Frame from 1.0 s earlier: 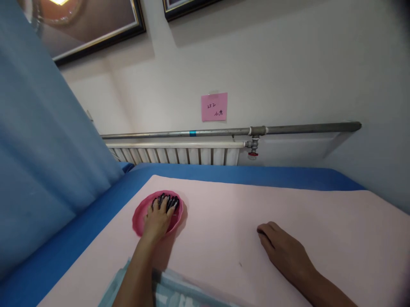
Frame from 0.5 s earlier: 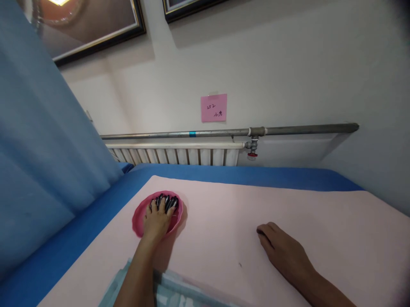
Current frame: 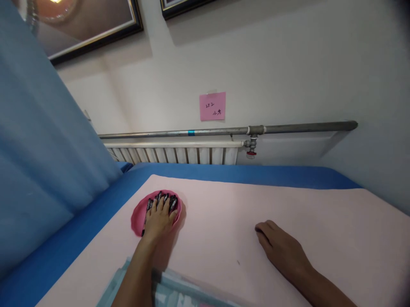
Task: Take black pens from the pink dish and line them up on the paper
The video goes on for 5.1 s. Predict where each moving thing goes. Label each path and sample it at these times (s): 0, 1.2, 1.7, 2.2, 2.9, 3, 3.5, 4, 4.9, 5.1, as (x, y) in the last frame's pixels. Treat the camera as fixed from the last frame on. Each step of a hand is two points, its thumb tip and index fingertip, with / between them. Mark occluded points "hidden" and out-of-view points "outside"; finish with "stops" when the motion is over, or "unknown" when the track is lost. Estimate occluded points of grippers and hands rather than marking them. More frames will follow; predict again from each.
black pen with clear barrel: hidden hidden hidden hidden hidden hidden hidden (209, 226) (218, 228) (222, 237)
clear and black pen cap: hidden hidden hidden hidden hidden hidden hidden (213, 209) (224, 215) (240, 206)
right hand: (260, 231)/(256, 233) outside/(344, 226) (341, 214)/(319, 226) (278, 226)/(280, 232) (263, 237)/(264, 242) (264, 237)/(264, 242) (264, 238)/(264, 242) (263, 234)/(263, 243) (221, 212)/(218, 222) (238, 206)/(230, 212)

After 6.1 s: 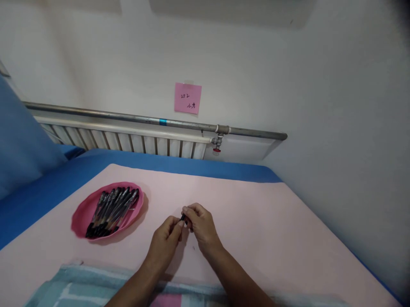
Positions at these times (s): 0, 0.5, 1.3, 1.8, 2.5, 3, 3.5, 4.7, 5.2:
black pen with clear barrel: (181, 222) (180, 220) (179, 220) (180, 219) (180, 219) (178, 219) (180, 223) (161, 224) (158, 229)
thin black ink refill: hidden hidden hidden hidden hidden (182, 210) (191, 208) (164, 236) hidden
left hand: (185, 221)/(183, 230) (183, 216)/(180, 229) (183, 217)/(180, 228) (183, 217)/(180, 228) (184, 217)/(181, 228) (181, 217)/(180, 225) (182, 221)/(178, 231) (163, 238)/(159, 228) (155, 237)/(156, 230)
right hand: (184, 206)/(186, 214) (183, 204)/(181, 208) (182, 207)/(181, 209) (183, 206)/(183, 209) (184, 204)/(185, 208) (193, 203)/(194, 201) (199, 196)/(202, 199) (169, 226)/(168, 224) (178, 233)/(173, 234)

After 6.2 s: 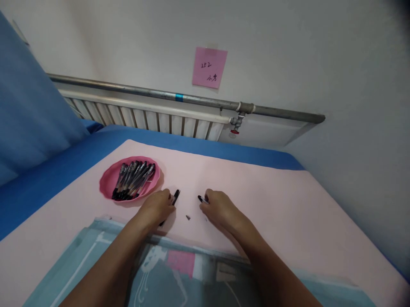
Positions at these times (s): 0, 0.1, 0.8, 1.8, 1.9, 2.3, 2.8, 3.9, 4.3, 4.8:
black pen with clear barrel: (173, 203) (173, 203) (172, 202) (168, 206) (167, 206) (168, 206) (175, 190) stops
black pen with clear barrel: hidden hidden hidden hidden hidden hidden hidden (180, 182) (194, 209) (197, 208)
clear and black pen cap: (202, 200) (203, 200) (178, 195) stops
clear and black pen cap: hidden hidden hidden hidden hidden hidden hidden (187, 171) (201, 192) (204, 191)
left hand: (170, 207)/(170, 202) (169, 207)/(169, 203) (170, 205)/(170, 203) (168, 204)/(170, 202) (167, 203)/(170, 203) (168, 201)/(170, 203) (165, 199)/(168, 202) (180, 183)/(178, 187) (202, 194)/(199, 198) (204, 193)/(203, 198)
right hand: (208, 203)/(207, 204) (210, 202)/(208, 203) (178, 199)/(178, 201) (173, 214)/(171, 214) (174, 214)/(172, 214) (175, 211)/(173, 211) (183, 207)/(179, 207) (199, 180)/(192, 182) (207, 179)/(197, 185) (210, 178)/(201, 183)

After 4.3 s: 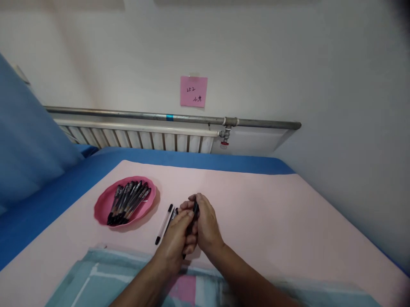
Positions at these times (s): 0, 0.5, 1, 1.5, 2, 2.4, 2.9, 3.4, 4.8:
left hand: (196, 210)/(194, 214) (198, 209)/(198, 213) (193, 208)/(192, 213) (192, 208)/(189, 217) (191, 207)/(189, 217) (191, 207)/(190, 215) (191, 208)/(189, 216) (191, 208)/(191, 214) (199, 220)/(196, 228)
right hand: (199, 194)/(191, 201) (202, 192)/(195, 198) (193, 195)/(196, 201) (191, 197)/(190, 200) (190, 196)/(192, 199) (190, 196)/(194, 201) (191, 197)/(194, 200) (191, 197)/(196, 201) (227, 179)/(233, 181)

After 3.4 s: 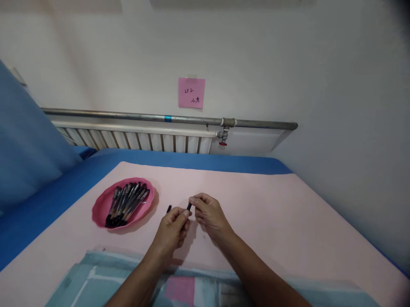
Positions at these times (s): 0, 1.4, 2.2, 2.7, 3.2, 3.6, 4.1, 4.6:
black pen with clear barrel: (183, 223) (193, 224) (188, 235) (181, 233) (182, 228) (181, 228) (177, 235) (177, 235)
clear and black pen cap: hidden hidden hidden hidden hidden (197, 213) (185, 220) (183, 222)
thin black ink refill: hidden (217, 192) (201, 221) (191, 227) (183, 227) stops
small metal pen tip cone: hidden hidden hidden hidden (188, 225) (185, 231) (181, 240) (181, 240)
left hand: (190, 209)/(190, 215) (198, 221)/(195, 229) (186, 234)/(186, 235) (185, 227)/(182, 232) (183, 229)/(181, 232) (178, 233)/(179, 231) (158, 215)/(158, 213) (166, 220)/(166, 211)
right hand: (189, 198)/(194, 202) (225, 179)/(231, 181) (200, 202)/(204, 201) (189, 207)/(190, 207) (192, 224)/(191, 224) (191, 220)/(188, 214) (189, 222)/(186, 219) (187, 229)/(186, 224)

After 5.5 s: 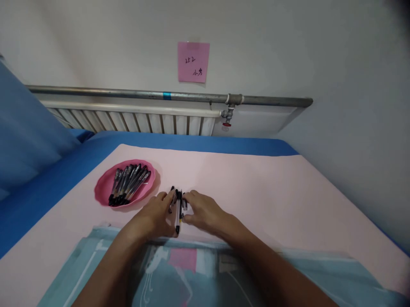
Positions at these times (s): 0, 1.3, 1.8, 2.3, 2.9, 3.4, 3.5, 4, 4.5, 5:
black pen with clear barrel: (170, 194) (169, 197) (168, 195) (168, 195) (168, 195) (165, 205) (165, 205) (165, 205) (165, 207) hidden
left hand: (174, 232)/(177, 192) (170, 223)/(176, 206) (168, 212)/(177, 200) unknown
right hand: (186, 218)/(183, 205) (183, 215)/(179, 203) (180, 216)/(176, 201) (179, 213)/(179, 202) (182, 213)/(179, 202) (183, 210)/(180, 202) (185, 201)/(183, 197) (188, 206)/(184, 202) (186, 211)/(182, 204) (184, 213)/(179, 205)

